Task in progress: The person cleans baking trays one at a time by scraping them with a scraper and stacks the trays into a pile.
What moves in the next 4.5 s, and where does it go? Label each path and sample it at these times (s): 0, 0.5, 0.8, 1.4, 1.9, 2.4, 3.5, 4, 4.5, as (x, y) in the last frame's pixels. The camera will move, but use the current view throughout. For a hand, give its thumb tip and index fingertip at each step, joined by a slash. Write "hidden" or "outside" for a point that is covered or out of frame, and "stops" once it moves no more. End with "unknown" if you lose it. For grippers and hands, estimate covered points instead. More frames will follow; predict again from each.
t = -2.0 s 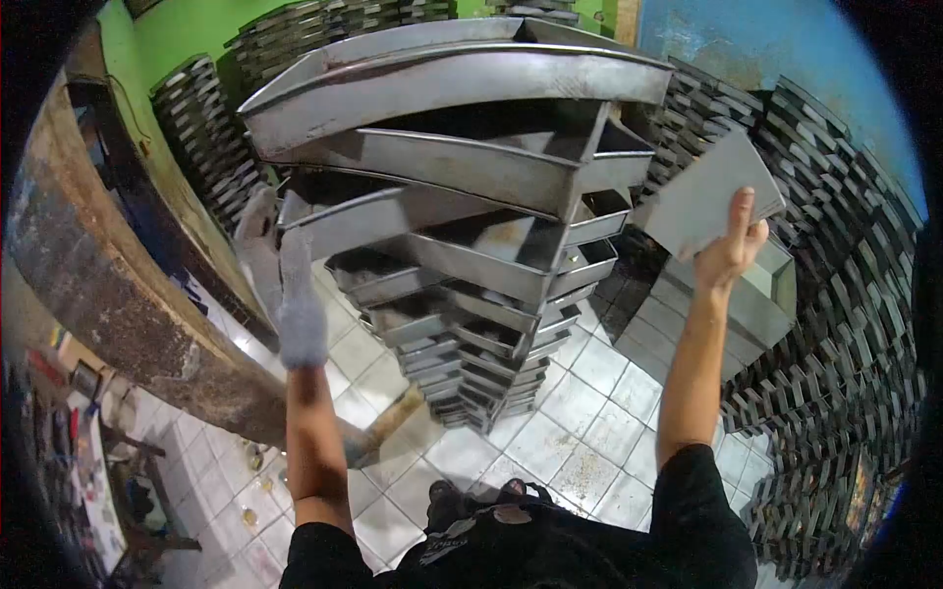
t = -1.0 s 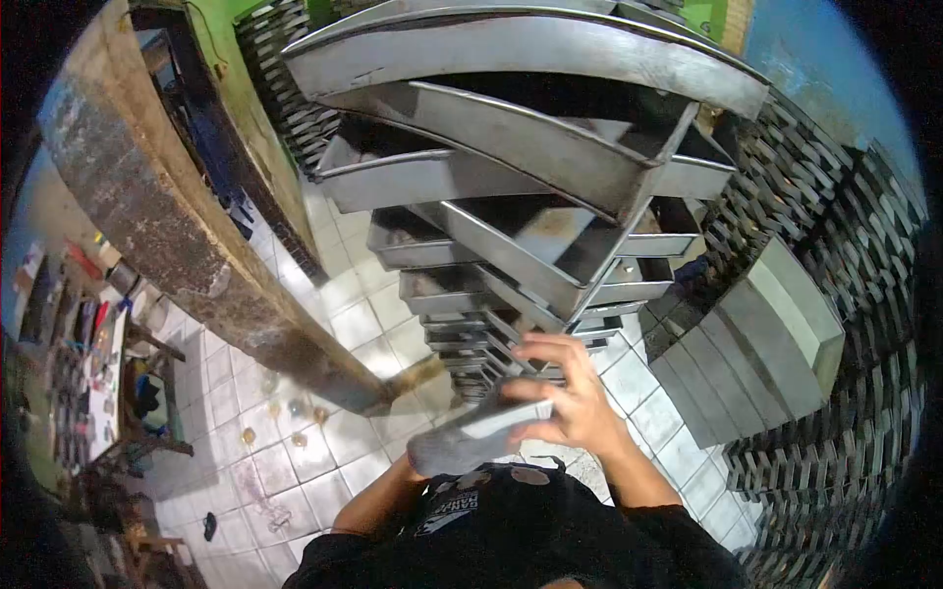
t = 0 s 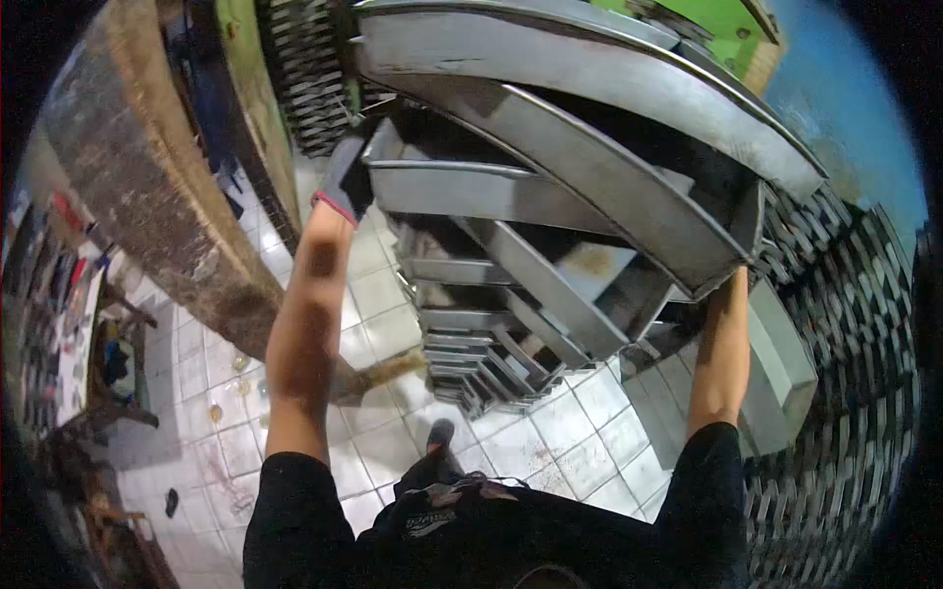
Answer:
flat white scraper: (356, 219) (374, 231) (384, 238) (405, 332) (412, 315) (486, 371) (416, 330) (383, 332) (420, 369)
left hand: (374, 123)/(402, 120) (356, 152)/(378, 141) (409, 257)/(409, 231) (410, 282)/(426, 277) (412, 279)/(420, 269) (475, 364)/(485, 353) (429, 300)/(433, 286) (382, 306)/(388, 293) (424, 348)/(420, 343)
right hand: (753, 193)/(731, 176) (755, 200)/(735, 187) (708, 266)/(693, 259) (677, 304)/(666, 298) (672, 296)/(685, 286) (532, 376)/(545, 372) (712, 290)/(714, 283) (689, 345)/(677, 334) (633, 347)/(632, 342)

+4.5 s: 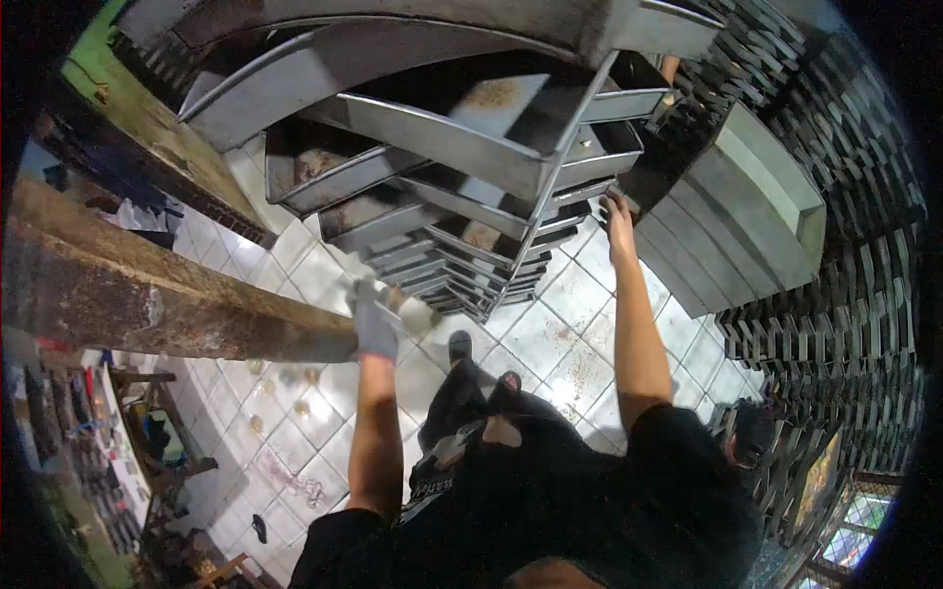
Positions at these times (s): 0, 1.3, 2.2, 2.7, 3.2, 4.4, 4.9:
flat white scraper: (376, 302) hidden hidden hidden (492, 340) (521, 318) (453, 332)
left hand: (369, 279)/(368, 275) (427, 293)/(429, 297) (426, 284)/(423, 281) (417, 288)/(423, 285) (509, 343)/(513, 334) (497, 339)/(497, 346) (294, 251)/(270, 219)
right hand: (606, 197)/(605, 192) (482, 310)/(483, 309) (476, 298)/(471, 300) (495, 308)/(497, 309) (497, 364)/(492, 349) (524, 329)/(533, 314) (446, 340)/(482, 315)

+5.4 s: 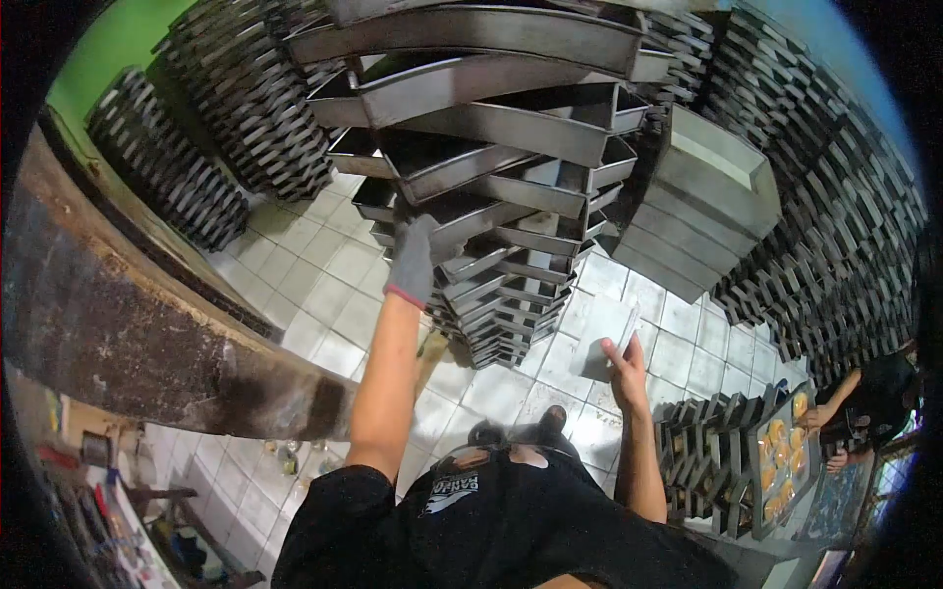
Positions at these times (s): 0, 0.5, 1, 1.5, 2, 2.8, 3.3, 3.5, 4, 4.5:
flat white scraper: (607, 339) (633, 252) (635, 281) (544, 361) (509, 373) (504, 388) (627, 374) (643, 382) (663, 406) (714, 436)
left hand: (431, 218)/(442, 221) (435, 219)/(445, 221) (436, 288)/(440, 281) (546, 366)/(548, 368) (511, 371)/(514, 379) (507, 390)/(504, 396) (618, 390)/(612, 396) (613, 399)/(607, 404) (626, 347)/(656, 366) (701, 404)/(718, 416)
right hand: (605, 341)/(612, 321) (638, 246)/(637, 233) (637, 280)/(635, 277) (564, 335)/(558, 338) (530, 318)/(535, 320) (549, 326)/(551, 335) (634, 373)/(633, 378) (648, 383)/(648, 375) (670, 405)/(667, 395) (715, 449)/(716, 442)

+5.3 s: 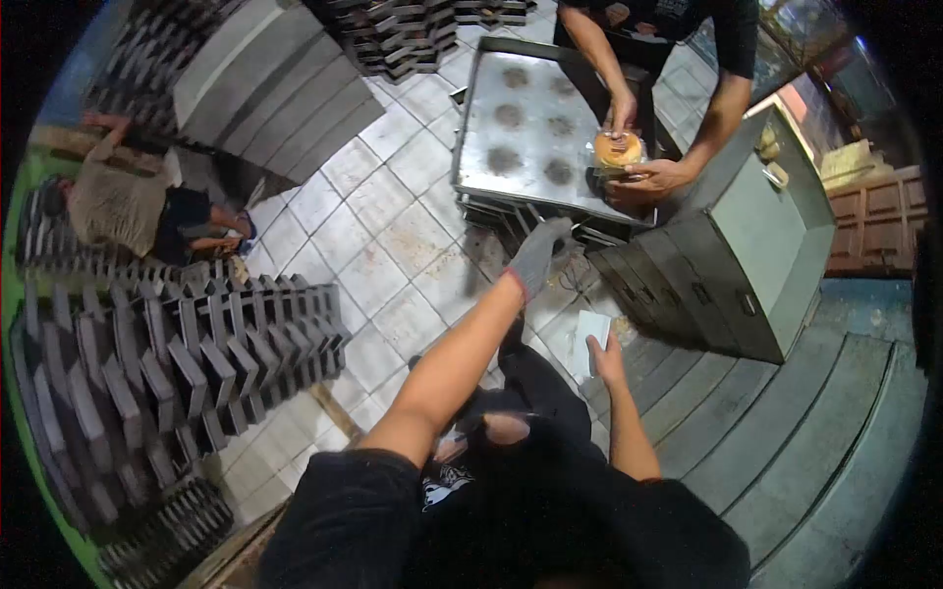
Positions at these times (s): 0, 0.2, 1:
flat white scraper: (591, 339) (608, 371) (226, 398)
metal baking tray with round marks: (550, 133) (557, 131) (230, 226)
left hand: (565, 228)/(572, 225) (580, 195)/(585, 202) (273, 387)/(275, 376)
right hand: (590, 337)/(598, 327) (609, 368)/(620, 358) (262, 393)/(222, 389)

